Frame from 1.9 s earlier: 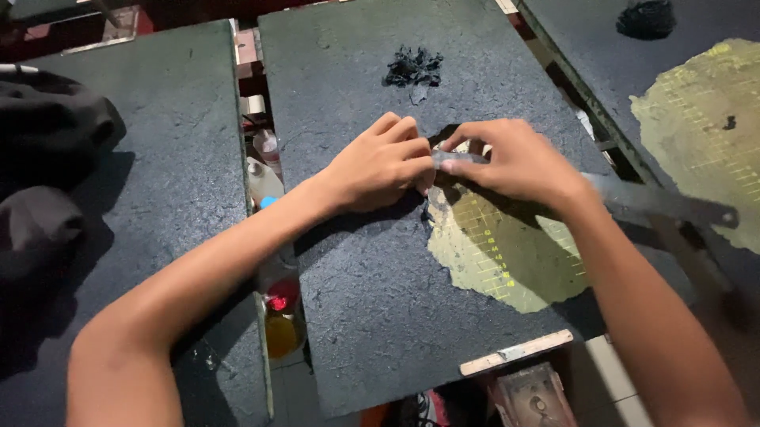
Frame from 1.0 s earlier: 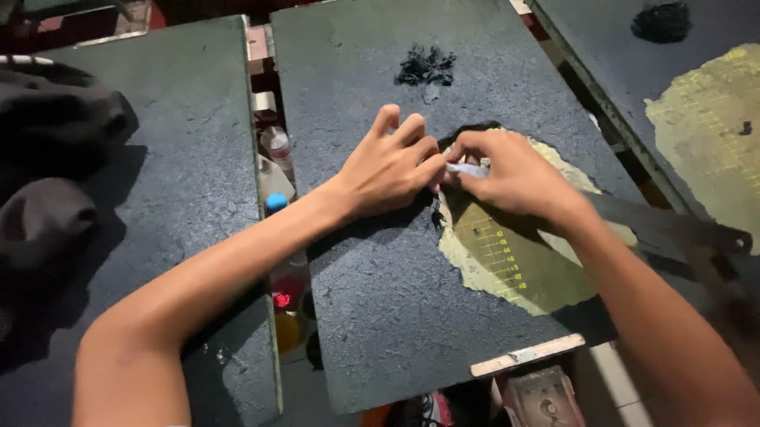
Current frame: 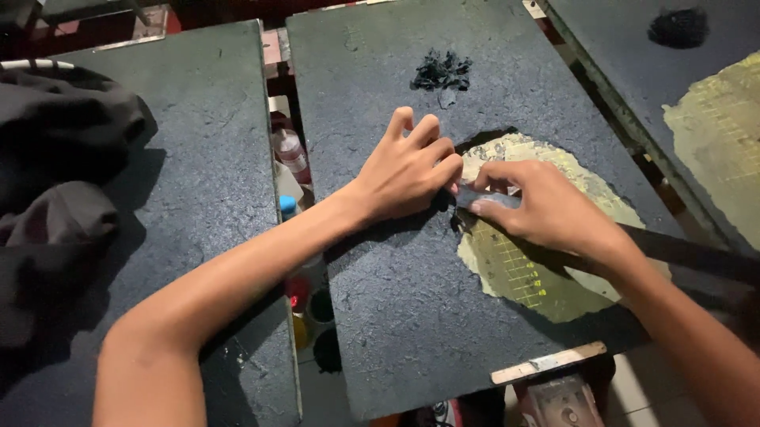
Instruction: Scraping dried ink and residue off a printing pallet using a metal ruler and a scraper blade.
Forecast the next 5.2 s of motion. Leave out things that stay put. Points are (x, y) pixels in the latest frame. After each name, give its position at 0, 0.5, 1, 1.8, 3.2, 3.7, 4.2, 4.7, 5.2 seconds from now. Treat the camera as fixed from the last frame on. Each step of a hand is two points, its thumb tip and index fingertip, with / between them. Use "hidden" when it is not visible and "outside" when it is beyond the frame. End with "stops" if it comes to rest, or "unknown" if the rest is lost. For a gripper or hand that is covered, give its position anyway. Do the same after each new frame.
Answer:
long metal ruler: (612, 235) (604, 231) (625, 223) (606, 243) (601, 235) (622, 219) (624, 223) (618, 233) (607, 247)
left hand: (469, 176)/(446, 170) (439, 171)/(452, 178) (454, 207)/(460, 200) (457, 182)/(450, 192) (456, 186)/(455, 189) (460, 220)/(462, 215) (464, 204)/(455, 197) (461, 199)/(450, 190) (467, 195)/(449, 190)
right hand: (475, 207)/(475, 199) (477, 208)/(477, 199) (517, 160)/(523, 151) (476, 208)/(470, 190) (479, 195)/(478, 181) (494, 189)/(499, 162) (493, 202)/(491, 173) (483, 211)/(484, 202) (477, 216)/(478, 198)

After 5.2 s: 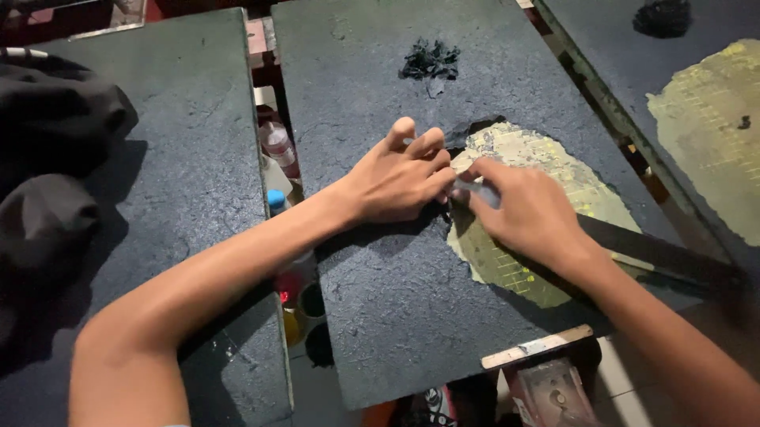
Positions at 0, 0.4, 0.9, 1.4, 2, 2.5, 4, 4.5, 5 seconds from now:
long metal ruler: (594, 234) (616, 249) (609, 250) (601, 240) (613, 227) (617, 231) (618, 237) (597, 261) (595, 257)
left hand: (456, 184)/(438, 179) (457, 185)/(438, 180) (453, 180)/(435, 177) (446, 186)/(442, 187) (439, 226)/(448, 209) (450, 245)/(449, 215) (447, 223)/(449, 234) (453, 215)/(451, 217) (461, 220)/(441, 206)
right hand: (466, 206)/(467, 188) (482, 227)/(484, 212) (476, 221)/(475, 214) (477, 220)/(476, 212) (522, 176)/(538, 168) (524, 178)/(536, 169) (506, 196)/(514, 180) (474, 208)/(473, 182) (473, 199)/(469, 177)

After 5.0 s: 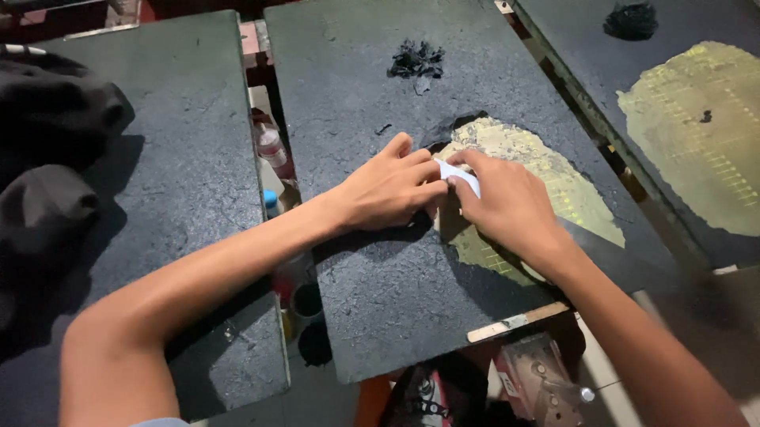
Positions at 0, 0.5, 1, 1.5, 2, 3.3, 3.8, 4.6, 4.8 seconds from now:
long metal ruler: (568, 235) (559, 254) (564, 246) (562, 244) (564, 238) (612, 256) (569, 246) (561, 249) (562, 250)
left hand: (446, 206)/(428, 193) (446, 199)/(432, 191) (449, 199)/(429, 188) (447, 195)/(427, 186) (444, 189)/(423, 186) (430, 159)/(421, 160) (407, 192)/(424, 184) (427, 169)/(412, 176) (424, 169)/(413, 175)
right hand: (457, 184)/(453, 166) (465, 214)/(453, 201) (454, 205)/(444, 186) (454, 185)/(440, 168) (460, 197)/(449, 179) (516, 209)/(511, 180) (450, 192)/(446, 174) (449, 195)/(443, 183) (454, 208)/(447, 195)

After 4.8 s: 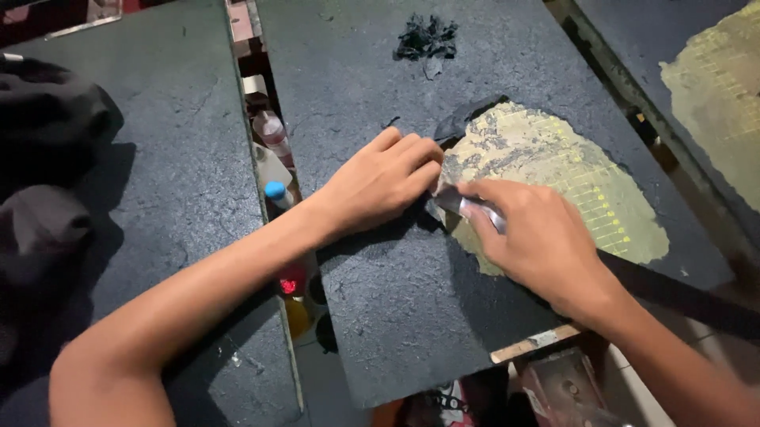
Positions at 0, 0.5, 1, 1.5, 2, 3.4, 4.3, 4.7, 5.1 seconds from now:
long metal ruler: (600, 264) (599, 219) (601, 221) (599, 236) (599, 230) (586, 223) (592, 208) (645, 171) (649, 169)
left hand: (437, 172)/(425, 178) (426, 177)/(460, 171) (408, 174)/(439, 173) (405, 187)/(432, 179) (420, 179)/(440, 171) (409, 173)/(434, 176) (419, 203)/(438, 184) (424, 200)/(439, 200) (436, 194)/(427, 196)
right hand: (473, 215)/(464, 200) (469, 194)/(465, 175) (475, 199)/(461, 177) (469, 190)/(454, 181) (467, 185)/(455, 173) (462, 204)/(453, 191) (469, 177)/(460, 192) (564, 102)/(556, 102) (568, 103)/(561, 101)

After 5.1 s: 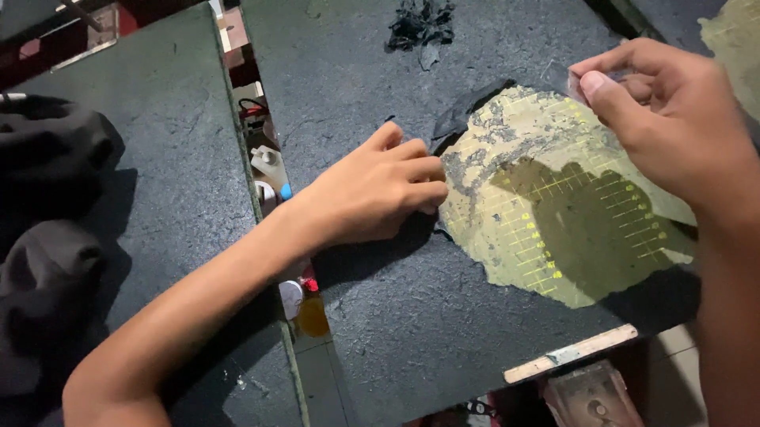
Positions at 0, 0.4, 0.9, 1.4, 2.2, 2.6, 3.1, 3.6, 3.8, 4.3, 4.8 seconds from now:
long metal ruler: (686, 154) (658, 163) (644, 198) (626, 224) (621, 230) (634, 253) (633, 272) (638, 257) (626, 250) (614, 236) (611, 242)
left hand: (435, 198)/(425, 201) (413, 185)/(436, 199) (427, 185)/(473, 202) (429, 185)/(429, 208) (445, 197)/(431, 201) (440, 202)/(428, 205) (442, 195)/(424, 200) (425, 196)/(411, 203) (426, 197)/(410, 204) (419, 192)/(407, 204) (418, 189)/(406, 200)
right hand: (582, 82)/(573, 81) (560, 105)/(550, 109) (494, 165)/(492, 147) (458, 184)/(466, 172) (468, 188)/(464, 188) (471, 209)/(476, 202) (486, 228)/(474, 212) (477, 192)/(481, 184) (458, 181)/(468, 176) (465, 164)/(470, 161) (464, 177)/(471, 180)

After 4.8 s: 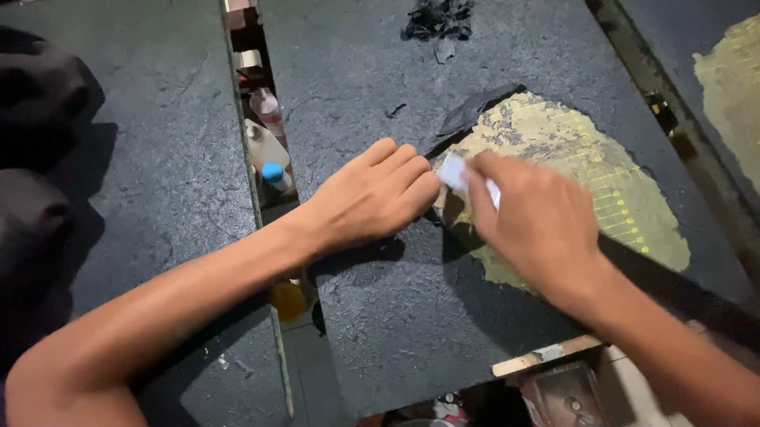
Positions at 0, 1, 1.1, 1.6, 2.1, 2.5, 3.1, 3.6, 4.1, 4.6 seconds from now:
long metal ruler: (606, 253) (620, 270) (621, 255) (628, 253) (637, 255) (620, 252) (623, 252) (620, 249) (622, 241) (616, 237)
left hand: (431, 182)/(415, 192) (439, 191)/(421, 194) (442, 195)/(422, 197) (434, 200)/(420, 203) (437, 193)/(433, 203) (438, 196)/(427, 203) (434, 187)/(430, 202) stops
right hand: (473, 176)/(476, 180) (473, 213)/(469, 199) (472, 186)/(470, 182) (471, 208)/(468, 199) (483, 227)/(480, 220) (469, 212)/(468, 203) (473, 213)/(468, 206) (471, 212)/(462, 210) (464, 218)/(462, 205) (464, 216)/(463, 203)

